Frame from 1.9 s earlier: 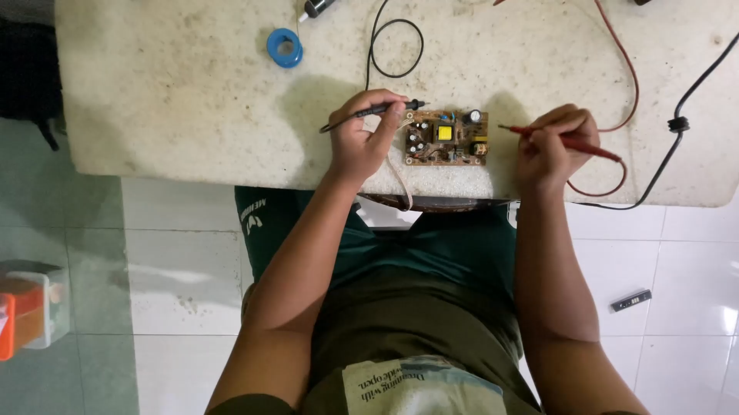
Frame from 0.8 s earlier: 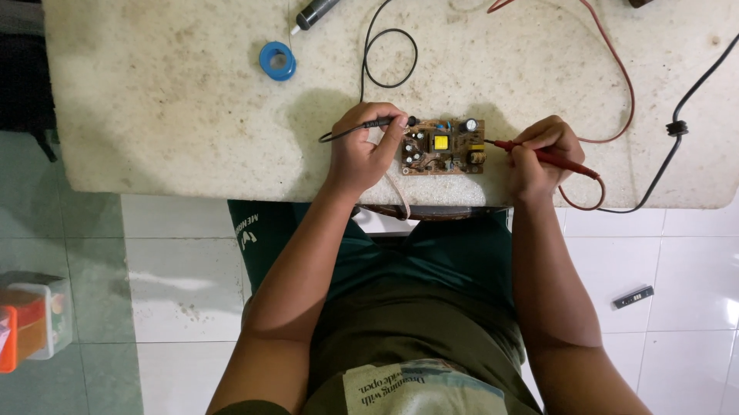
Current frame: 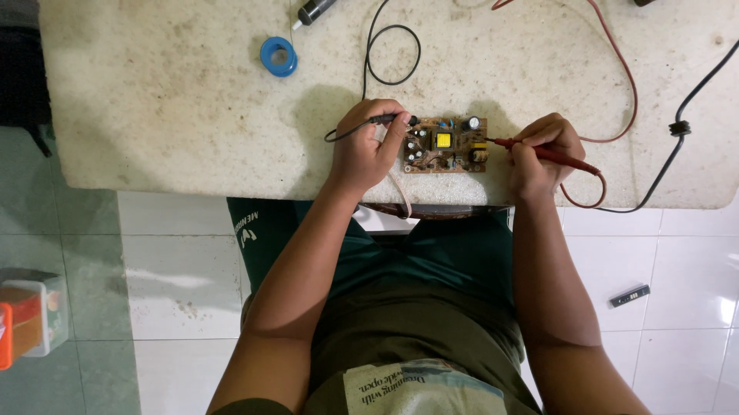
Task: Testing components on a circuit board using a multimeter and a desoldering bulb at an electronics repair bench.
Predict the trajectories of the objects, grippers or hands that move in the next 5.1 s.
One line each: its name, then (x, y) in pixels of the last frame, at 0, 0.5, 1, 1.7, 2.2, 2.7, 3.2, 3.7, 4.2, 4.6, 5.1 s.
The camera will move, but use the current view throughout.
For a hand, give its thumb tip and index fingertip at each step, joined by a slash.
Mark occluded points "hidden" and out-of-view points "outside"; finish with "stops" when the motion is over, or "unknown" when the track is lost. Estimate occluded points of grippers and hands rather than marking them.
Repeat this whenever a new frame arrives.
left hand: (408, 112)/(403, 119) (408, 111)/(405, 118) (410, 111)/(405, 118) (410, 111)/(405, 118) (410, 111)/(407, 118) (399, 107)/(398, 118) stops

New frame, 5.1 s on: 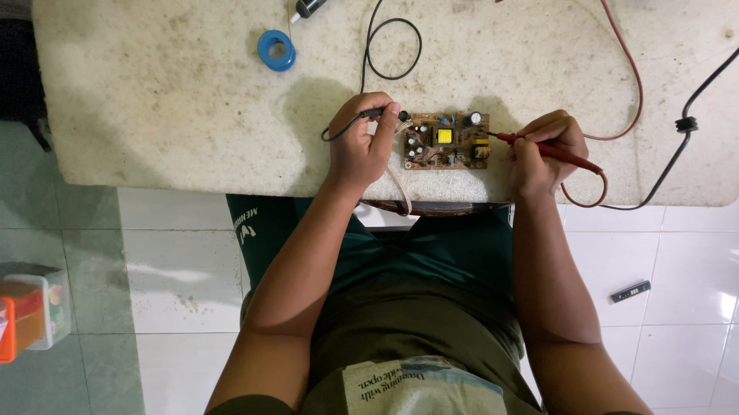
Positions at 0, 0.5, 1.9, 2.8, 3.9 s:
left hand: (396, 102)/(397, 114) (396, 101)/(397, 112) (410, 108)/(409, 116) stops

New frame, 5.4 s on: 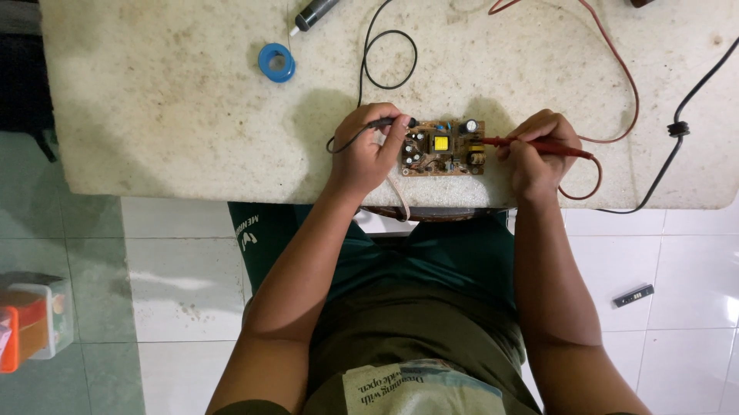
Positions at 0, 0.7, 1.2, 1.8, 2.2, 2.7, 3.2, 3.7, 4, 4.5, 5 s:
red multimeter probe: (538, 146) (569, 96) (576, 97) (565, 110) stops
green rubber desoldering bulb: hidden outside outside outside outside (472, 105) (440, 117) (467, 112) (500, 125) (516, 142) (511, 129)
left hand: (410, 115)/(402, 120) (406, 102)/(400, 102) (402, 113)/(386, 85) (374, 220)/(365, 226) (373, 206)/(367, 214) (372, 208)/(368, 211) (372, 205)/(365, 217) (390, 217)/(382, 215) (402, 211)/(395, 205) stops
right hand: (511, 143)/(524, 144) (552, 97)/(554, 89) (548, 89)/(554, 84) (500, 105)/(511, 107) outside (454, 109)/(487, 88) (413, 125)/(440, 91) (448, 117)/(476, 86) (479, 131)/(513, 96) (493, 142)/(536, 126) (491, 127)/(533, 115)

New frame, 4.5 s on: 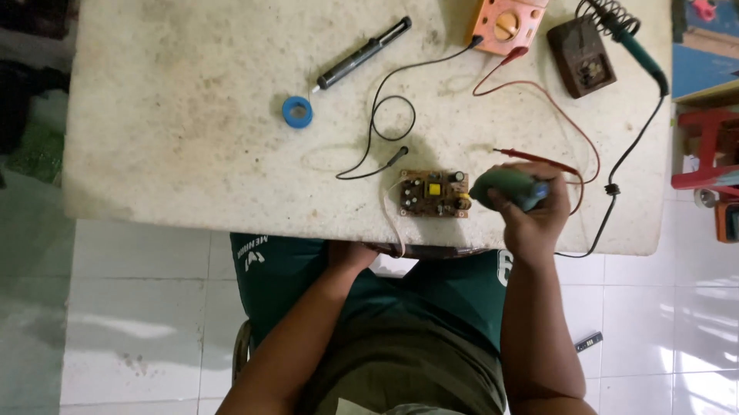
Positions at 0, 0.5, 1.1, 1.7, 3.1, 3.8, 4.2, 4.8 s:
green rubber desoldering bulb: (506, 188) (501, 177) (494, 208) (509, 198) (512, 159) (486, 199) (476, 141) (445, 70)
right hand: (483, 188)/(519, 177) (481, 176)/(516, 168) (467, 209)/(503, 201) (534, 202)/(528, 184) (582, 140)/(511, 140) (568, 187)/(506, 166) (507, 93)/(496, 108) (459, 118)/(468, 98)

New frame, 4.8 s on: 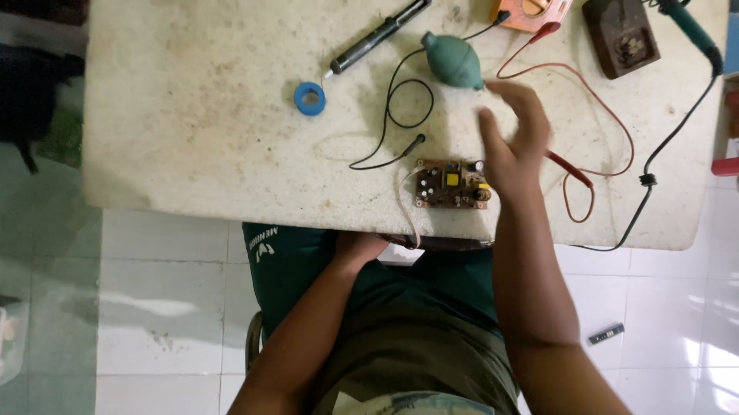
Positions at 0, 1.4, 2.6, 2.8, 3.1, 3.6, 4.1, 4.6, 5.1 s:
black multimeter probe: (405, 152) (395, 153) (384, 168) stops
red multimeter probe: (559, 160) (560, 175) (495, 207) (496, 206) (496, 206) (497, 204) (496, 205) (495, 205) (498, 214)
left hand: (413, 237)/(391, 238) (410, 153)/(415, 147) (400, 171)/(394, 166) stops
right hand: (478, 107)/(488, 85) (543, 155)/(549, 156) (463, 189)/(474, 195) (465, 189)/(475, 195) (466, 188)/(476, 193) (466, 189)/(476, 194) (465, 189)/(475, 193) (467, 188)/(475, 192) (463, 200)/(475, 204)

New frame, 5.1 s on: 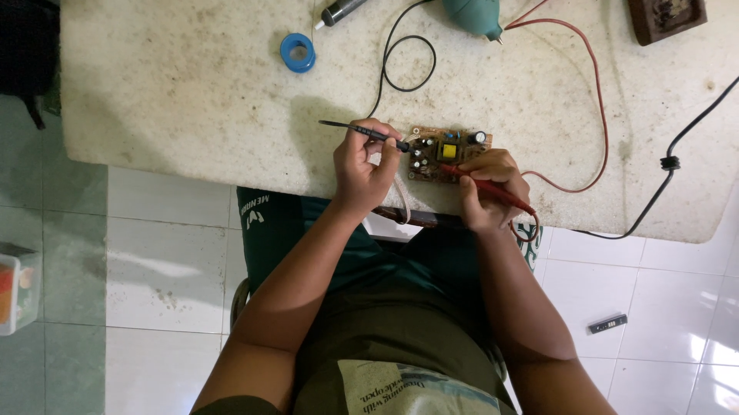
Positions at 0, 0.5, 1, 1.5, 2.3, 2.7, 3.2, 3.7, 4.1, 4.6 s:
black multimeter probe: (376, 135) (376, 135) (376, 139) (379, 145) (378, 144) (378, 143) (379, 143) (377, 143) (379, 143) (387, 146)
left hand: (391, 138)/(385, 135) (391, 139)/(386, 135) (390, 140)/(386, 137) (392, 145)/(388, 145) (392, 144)/(388, 145) (391, 145)/(387, 144) (392, 145)/(388, 144) (392, 144)/(388, 144) (392, 145)/(388, 144) (400, 150)/(397, 145)

